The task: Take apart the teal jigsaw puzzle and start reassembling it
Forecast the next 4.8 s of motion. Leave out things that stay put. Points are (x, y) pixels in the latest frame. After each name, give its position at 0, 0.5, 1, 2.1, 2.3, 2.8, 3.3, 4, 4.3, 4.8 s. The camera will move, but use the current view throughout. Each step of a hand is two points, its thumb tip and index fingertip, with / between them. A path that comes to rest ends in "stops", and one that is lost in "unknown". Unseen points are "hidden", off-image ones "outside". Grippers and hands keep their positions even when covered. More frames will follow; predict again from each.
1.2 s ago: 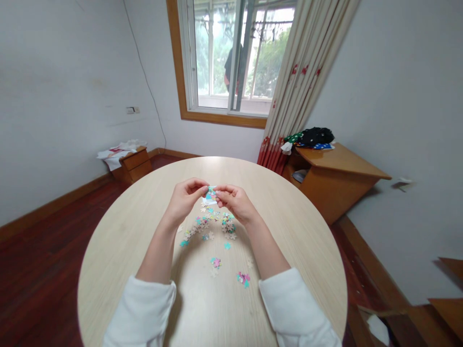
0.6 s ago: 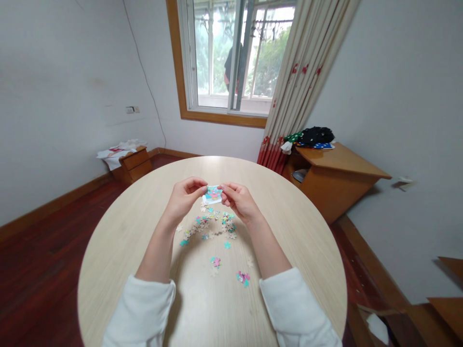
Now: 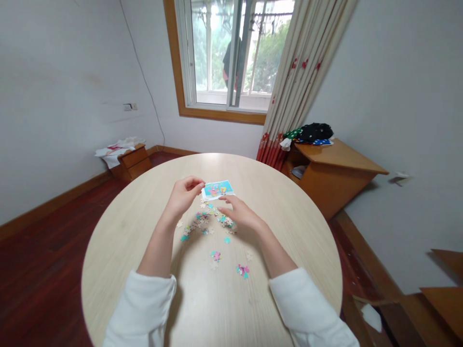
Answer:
teal jigsaw puzzle pieces: (211, 224) (209, 225) (220, 234) (219, 225) (218, 225) (215, 223) (213, 223) (215, 225) (215, 226) (210, 229)
left hand: (204, 185)/(204, 187) (196, 236)/(190, 215) (217, 265)/(213, 237) (199, 222)/(207, 219) (197, 216)/(203, 214) (205, 204)/(208, 200) (202, 208)/(203, 214) (209, 223)/(205, 212) (213, 217)/(215, 211) (206, 214)/(206, 220)
right hand: (217, 210)/(217, 200) (224, 225)/(221, 223) (236, 243)/(235, 225) (232, 209)/(227, 204) (232, 204)/(230, 199) (225, 214)/(222, 208) (220, 219)/(218, 217) (224, 226)/(228, 213) (218, 226)/(215, 215) (216, 223)/(213, 220)

